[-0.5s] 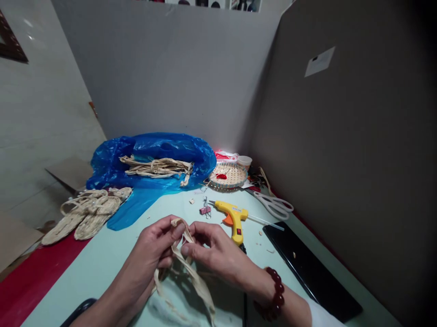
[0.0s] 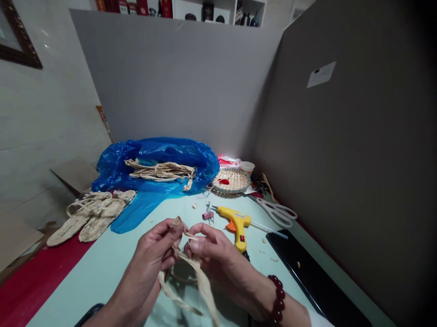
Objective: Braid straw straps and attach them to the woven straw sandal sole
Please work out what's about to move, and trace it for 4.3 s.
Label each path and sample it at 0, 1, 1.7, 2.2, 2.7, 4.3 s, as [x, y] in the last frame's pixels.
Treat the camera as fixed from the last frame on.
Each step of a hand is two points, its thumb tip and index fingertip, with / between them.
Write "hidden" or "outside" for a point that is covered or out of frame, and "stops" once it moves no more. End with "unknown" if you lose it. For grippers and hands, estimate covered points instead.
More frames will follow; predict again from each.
bunch of straw strands: [186, 260] [132, 232] [189, 251] [187, 250] [185, 244] [194, 235]
pink binder clip: [208, 215] [208, 215] [207, 216] [205, 217] [209, 213] [208, 203]
left hand: [187, 222]/[182, 230] [143, 203]/[138, 203] [203, 219]/[201, 227] [200, 217]/[200, 227] [199, 211]/[198, 220] [200, 200]/[198, 199]
right hand: [191, 247]/[191, 238] [203, 273]/[195, 280] [203, 207]/[207, 210] [212, 214]/[210, 221] [212, 210]/[210, 219] [218, 209]/[210, 211]

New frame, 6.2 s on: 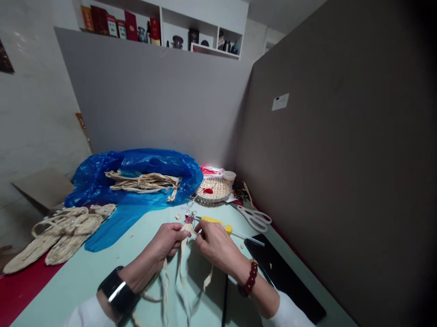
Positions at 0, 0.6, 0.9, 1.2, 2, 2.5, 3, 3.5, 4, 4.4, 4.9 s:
bunch of straw strands: [182, 254] [169, 262] [176, 264] [175, 260] [181, 260] [189, 234] [179, 252] [177, 258] stops
left hand: [191, 228]/[191, 234] [193, 226]/[192, 237] [193, 227]/[193, 236] [191, 226]/[190, 236] [188, 230]/[188, 242] [181, 252]/[190, 248] [193, 220]/[189, 225] [196, 218]/[195, 221] [192, 220]/[192, 223] stops
right hand: [200, 236]/[195, 234] [187, 250]/[185, 253] [191, 237]/[189, 237] [190, 234]/[187, 224] [193, 228]/[192, 229] [193, 228]/[187, 235] [197, 225]/[190, 228] [196, 228]/[192, 238] [195, 233]/[193, 240] [208, 233]/[202, 236] [190, 241]/[186, 242]

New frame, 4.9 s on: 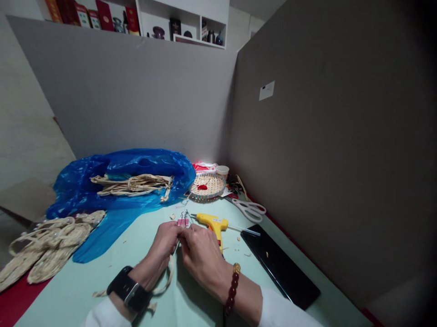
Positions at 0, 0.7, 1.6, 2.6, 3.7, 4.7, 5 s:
bunch of straw strands: [172, 258] [177, 255] [188, 233] [183, 249] [187, 252] [182, 256] [182, 255]
left hand: [189, 222]/[188, 223] [190, 220]/[190, 221] [188, 237]/[196, 239] [192, 223]/[194, 225] [186, 223]/[187, 226] stops
right hand: [186, 241]/[182, 241] [183, 230]/[185, 233] [187, 225]/[188, 233] [187, 222]/[189, 233] [198, 228]/[195, 233] [188, 227]/[185, 232] [182, 226]/[186, 235]

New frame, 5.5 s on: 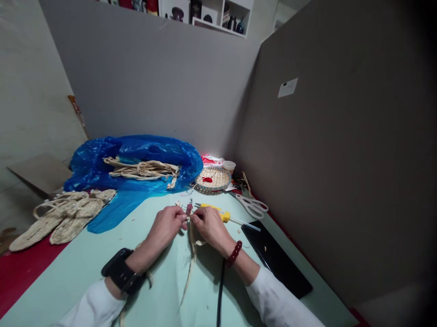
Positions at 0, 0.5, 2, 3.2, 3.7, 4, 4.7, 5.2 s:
bunch of straw strands: [192, 240] [201, 233] [189, 244] [185, 242] [190, 238] [197, 234] [197, 235] [189, 234]
left hand: [191, 211]/[188, 217] [196, 234]/[205, 231] [193, 216]/[188, 222] [194, 218]/[191, 227] [187, 216]/[188, 230] [197, 243]/[204, 244] [196, 215]/[192, 229] [193, 218]/[189, 228]
right hand: [193, 215]/[193, 228] [188, 213]/[193, 221] [201, 225]/[199, 232] [195, 224]/[189, 229] [193, 221]/[189, 228] [192, 221]/[192, 229] [195, 222]/[194, 230] [197, 233]/[194, 237]

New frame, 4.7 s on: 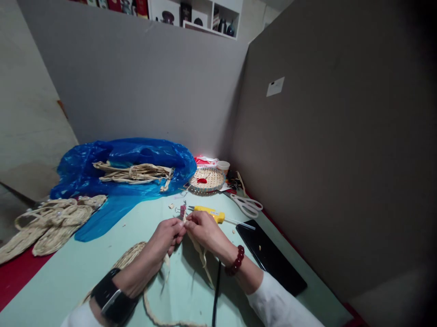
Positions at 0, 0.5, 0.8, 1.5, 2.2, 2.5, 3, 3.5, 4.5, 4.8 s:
bunch of straw strands: [190, 238] [182, 237] [174, 243] [182, 243] [193, 241] [189, 241] [184, 245] [179, 236] [182, 240] [185, 237]
left hand: [189, 218]/[185, 232] [187, 221]/[182, 231] [184, 224]/[175, 236] [184, 222]/[180, 234] [185, 230]/[187, 247] [188, 222]/[185, 236] [188, 227]/[179, 241] [183, 229]/[173, 239] [181, 233]/[177, 246] [188, 246]/[188, 260]
right hand: [188, 225]/[187, 233] [190, 236]/[187, 241] [181, 245]/[180, 247] [189, 224]/[187, 232] [189, 225]/[185, 232] [187, 226]/[184, 235] [190, 235]/[190, 243] [179, 257]/[177, 254] [188, 230]/[185, 239] [186, 231]/[185, 240]

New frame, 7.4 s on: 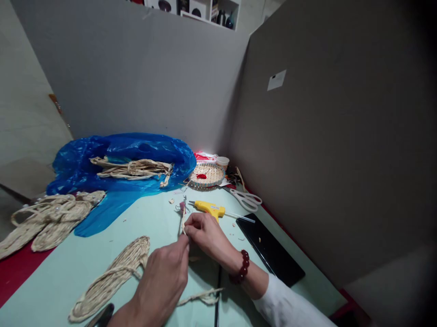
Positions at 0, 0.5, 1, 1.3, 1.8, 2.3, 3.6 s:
bunch of straw strands: [184, 232] [184, 235] [182, 237] [179, 236] [179, 236] [178, 241] [178, 240]
left hand: [190, 246]/[191, 258] [190, 222]/[184, 234] [188, 232]/[180, 240] [184, 231]/[179, 243] [186, 227]/[181, 238] [185, 233]/[175, 241] [184, 231]/[177, 243]
right hand: [188, 230]/[184, 235] [188, 227]/[184, 236] [196, 235]/[194, 245] [186, 254]/[181, 250] [188, 226]/[183, 222] [184, 232]/[179, 238] [184, 229]/[183, 238]

